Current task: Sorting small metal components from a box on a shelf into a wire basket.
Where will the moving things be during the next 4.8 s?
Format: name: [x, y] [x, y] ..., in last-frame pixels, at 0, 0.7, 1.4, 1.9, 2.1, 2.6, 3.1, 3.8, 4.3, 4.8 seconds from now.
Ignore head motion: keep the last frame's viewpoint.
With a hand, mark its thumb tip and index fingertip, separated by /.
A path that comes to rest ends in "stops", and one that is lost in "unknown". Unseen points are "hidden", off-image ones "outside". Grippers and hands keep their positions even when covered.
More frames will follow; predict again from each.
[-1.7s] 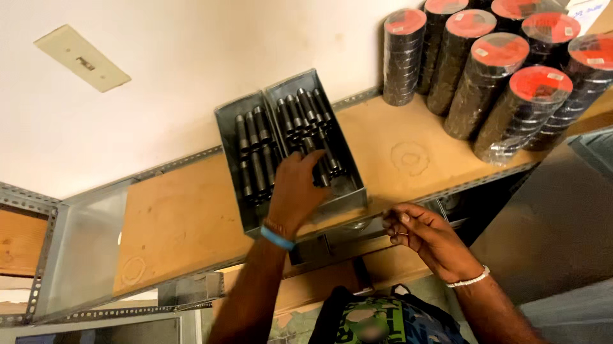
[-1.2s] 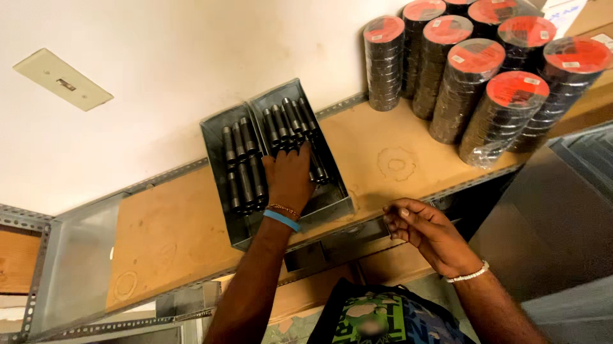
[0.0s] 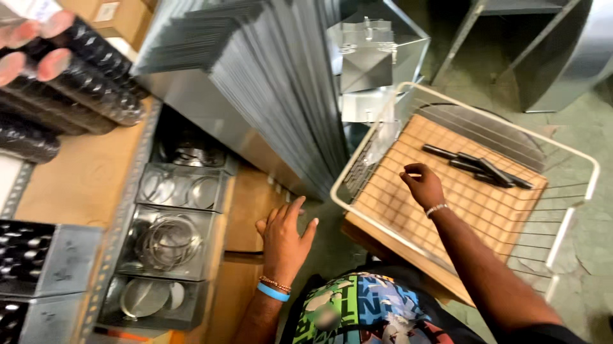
black threaded pipe nipple: [442, 153] [432, 155] [282, 236] [160, 301] [72, 303] outside hidden hidden hidden hidden
black threaded pipe nipple: hidden hidden hidden hidden hidden hidden hidden hidden [458, 161] [450, 148]
left hand: [314, 224]/[304, 199] [337, 231]/[323, 215] [303, 263]/[273, 232] [205, 301]/[168, 280] [160, 274]/[99, 267] [55, 262]/[27, 272] [28, 248]/[4, 246] [255, 232]/[246, 218] [304, 234]/[295, 224] [307, 244]/[295, 232]
right hand: [399, 174]/[406, 166] [436, 155]/[432, 152] [294, 228]/[283, 225] [204, 266]/[198, 274] [173, 248]/[172, 269] [145, 174]/[142, 183] [136, 151]/[131, 179] [333, 173]/[335, 169] [443, 166]/[440, 154] [445, 148]/[443, 145]

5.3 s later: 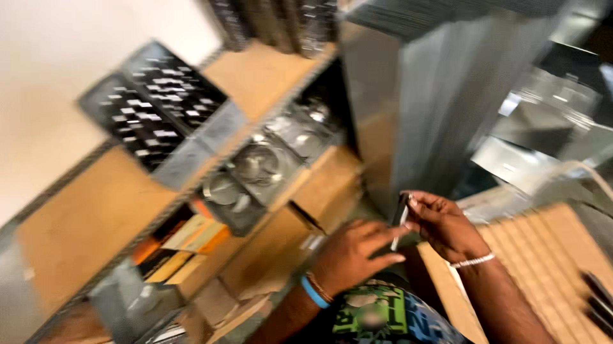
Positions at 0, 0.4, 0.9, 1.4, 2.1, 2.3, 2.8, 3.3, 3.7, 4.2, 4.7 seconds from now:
black threaded pipe nipple: [400, 222] [316, 208] [206, 125] [180, 101] hidden hidden hidden hidden hidden hidden hidden
black threaded pipe nipple: hidden hidden hidden hidden hidden hidden hidden hidden [602, 291] [602, 291] [585, 281]
left hand: [403, 259]/[410, 228] [322, 238]/[320, 217] [219, 127]/[211, 113] [182, 124]/[185, 114] [211, 111]/[202, 104] [239, 120]/[229, 108] [195, 124]/[189, 106] [200, 121]/[183, 110] [197, 115]/[180, 108] [380, 188]/[375, 178] [388, 212]/[387, 201]
right hand: [412, 205]/[403, 197] [325, 188]/[313, 181] [308, 124]/[298, 125] [292, 77]/[284, 81] [312, 87]/[302, 93] [353, 97]/[332, 107] [447, 181]/[427, 183] [468, 198]/[448, 198] [530, 220]/[511, 219] [587, 303]/[604, 299] [584, 279]/[588, 280]

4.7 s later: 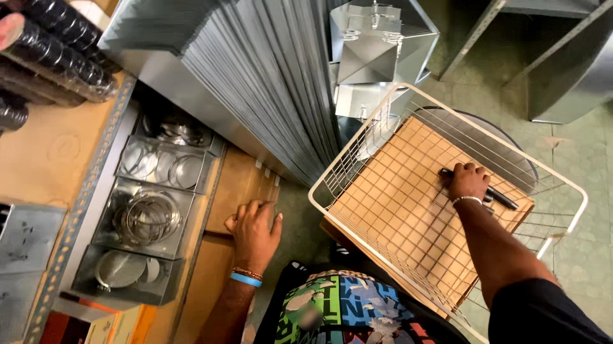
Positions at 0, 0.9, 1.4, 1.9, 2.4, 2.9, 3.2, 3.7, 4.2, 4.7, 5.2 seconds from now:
black threaded pipe nipple: [454, 176] [142, 275] outside outside outside hidden hidden hidden hidden hidden hidden
thick black threaded pipe nipple: hidden hidden hidden hidden hidden hidden [468, 213] [468, 213] [448, 206] [386, 194] [175, 296]
left hand: [279, 218]/[273, 208] [180, 295]/[134, 260] [41, 232]/outside [14, 206]/outside [5, 254]/outside outside [197, 208]/[187, 191] [278, 231]/[273, 216] [309, 254]/[301, 241] [312, 273]/[293, 236] [209, 307]/[168, 280]
right hand: [454, 174]/[457, 171] [180, 242]/[177, 252] [108, 204]/[110, 209] [95, 154]/[97, 158] [104, 161]/[105, 166] [157, 156]/[159, 163] [265, 173]/[274, 165] [427, 199]/[438, 192] [455, 210]/[452, 203] [389, 199]/[386, 194] [209, 271]/[206, 276]

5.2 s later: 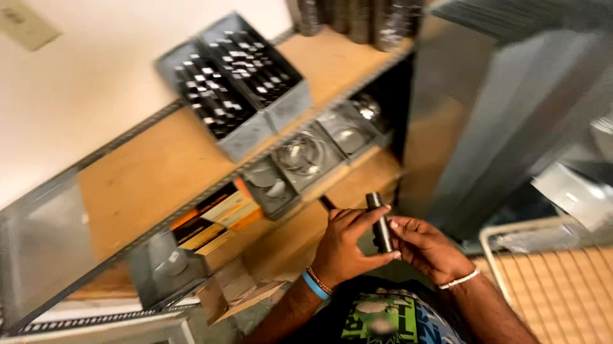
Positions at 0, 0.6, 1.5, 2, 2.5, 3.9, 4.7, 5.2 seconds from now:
thick black threaded pipe nipple: [379, 223] [205, 107] hidden hidden hidden hidden hidden hidden
black threaded pipe nipple: outside outside outside outside outside [393, 169] [261, 60] [268, 56]
left hand: [394, 252]/[388, 208] [227, 122]/[202, 93] [305, 118]/[293, 111] [404, 180]/[407, 158] [466, 233]/[475, 210] [401, 212]/[393, 151] [281, 75]/[262, 54] [279, 66]/[265, 52]
right hand: [391, 226]/[381, 228] [353, 150]/[346, 153] [360, 101]/[342, 113] [493, 187]/[473, 185] outside [396, 176]/[389, 174] [359, 71]/[351, 80] [370, 65]/[365, 72]

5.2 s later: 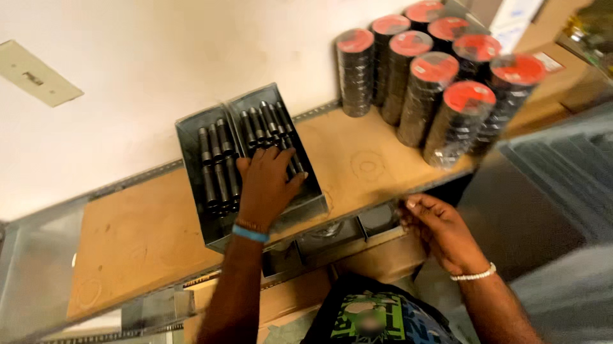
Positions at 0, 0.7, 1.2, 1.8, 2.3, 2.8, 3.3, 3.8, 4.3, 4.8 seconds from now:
black threaded pipe nipple: outside outside outside outside outside outside [272, 244] [291, 158] [282, 160] hidden
left hand: [302, 175]/[292, 154] outside/[425, 327] outside outside outside outside [288, 273]/[275, 217] [299, 183]/[286, 156] [291, 173]/[278, 149] [19, 218]/outside
right hand: [408, 203]/[401, 205] outside outside outside outside outside [361, 298]/[350, 288] [378, 206]/[374, 205] [374, 171]/[370, 173] [399, 93]/[389, 71]

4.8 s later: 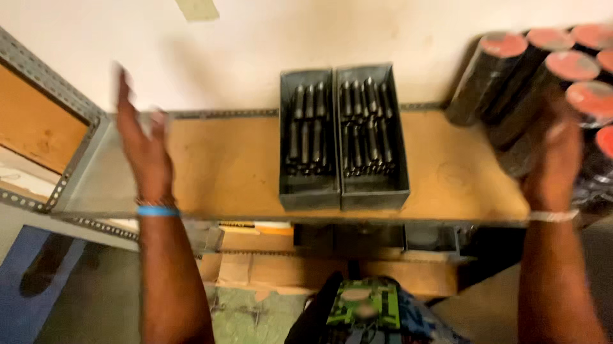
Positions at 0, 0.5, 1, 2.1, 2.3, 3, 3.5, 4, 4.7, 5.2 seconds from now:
gray metal bin of thin pipe nipples: [371, 134] [371, 134] [371, 134] [371, 131] [379, 150] [396, 180] [404, 182] [413, 198] [406, 170] [401, 175]
left hand: [160, 117]/[122, 76] [348, 129]/[316, 98] [335, 190]/[349, 151] [413, 195]/[382, 194] [431, 223]/[397, 224] [438, 281]/[418, 281] [443, 282]/[426, 277] [417, 275]/[404, 264] [435, 288]/[416, 255] [365, 216]/[353, 193]
right hand: [554, 117]/[542, 91] [379, 169]/[371, 112] [385, 186]/[403, 164] [465, 234]/[432, 245] [459, 242]/[409, 241] [448, 264]/[426, 280] [437, 263]/[430, 271] [454, 270]/[440, 261] [460, 240]/[410, 239] [515, 243]/[523, 229]

